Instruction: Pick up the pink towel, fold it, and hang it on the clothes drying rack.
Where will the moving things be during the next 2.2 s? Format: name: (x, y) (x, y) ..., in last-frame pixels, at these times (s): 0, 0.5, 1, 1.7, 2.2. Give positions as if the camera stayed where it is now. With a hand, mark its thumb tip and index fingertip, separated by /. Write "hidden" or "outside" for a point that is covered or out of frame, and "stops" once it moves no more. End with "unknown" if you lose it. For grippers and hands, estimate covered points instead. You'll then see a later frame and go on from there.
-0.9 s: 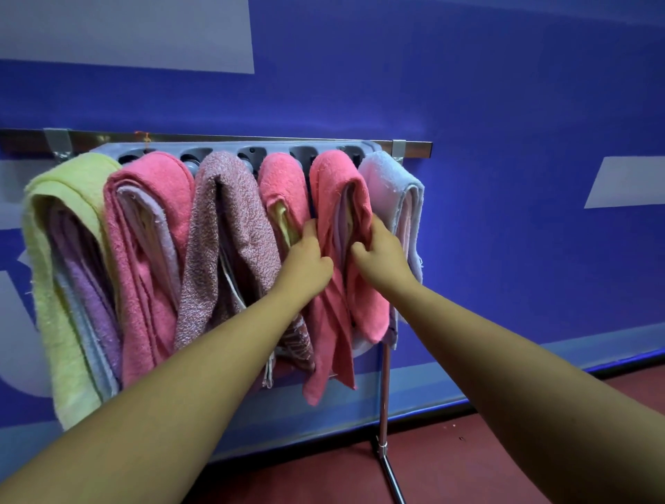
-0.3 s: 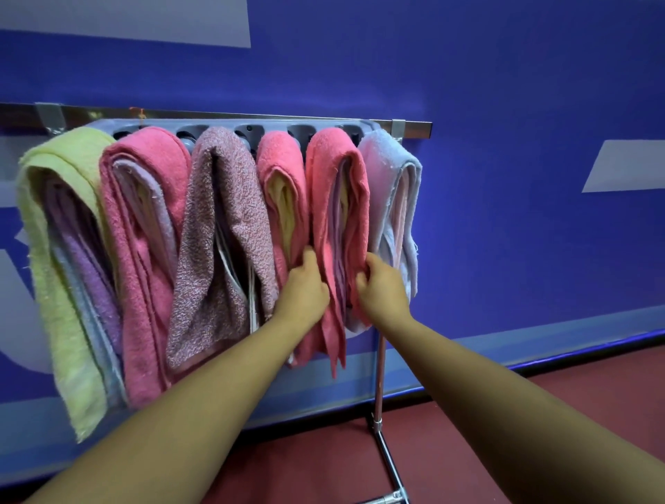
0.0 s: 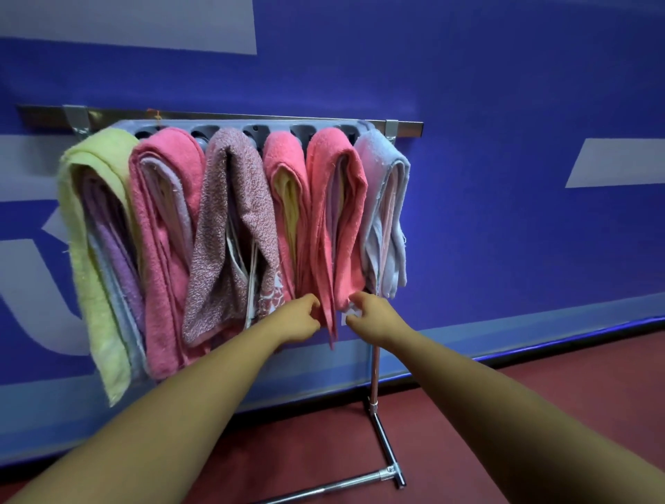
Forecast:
speckled mauve towel: (231, 234) (231, 234) (231, 234) (237, 204) (239, 207)
left hand: (313, 324)/(316, 309) (219, 324)/(230, 317) (210, 312)/(217, 312) (235, 262)/(201, 266) (214, 289)/(205, 268)
right hand: (355, 316)/(351, 313) (338, 316)/(349, 312) (289, 305)/(302, 302) (250, 270)/(254, 278) (264, 273)/(272, 274)

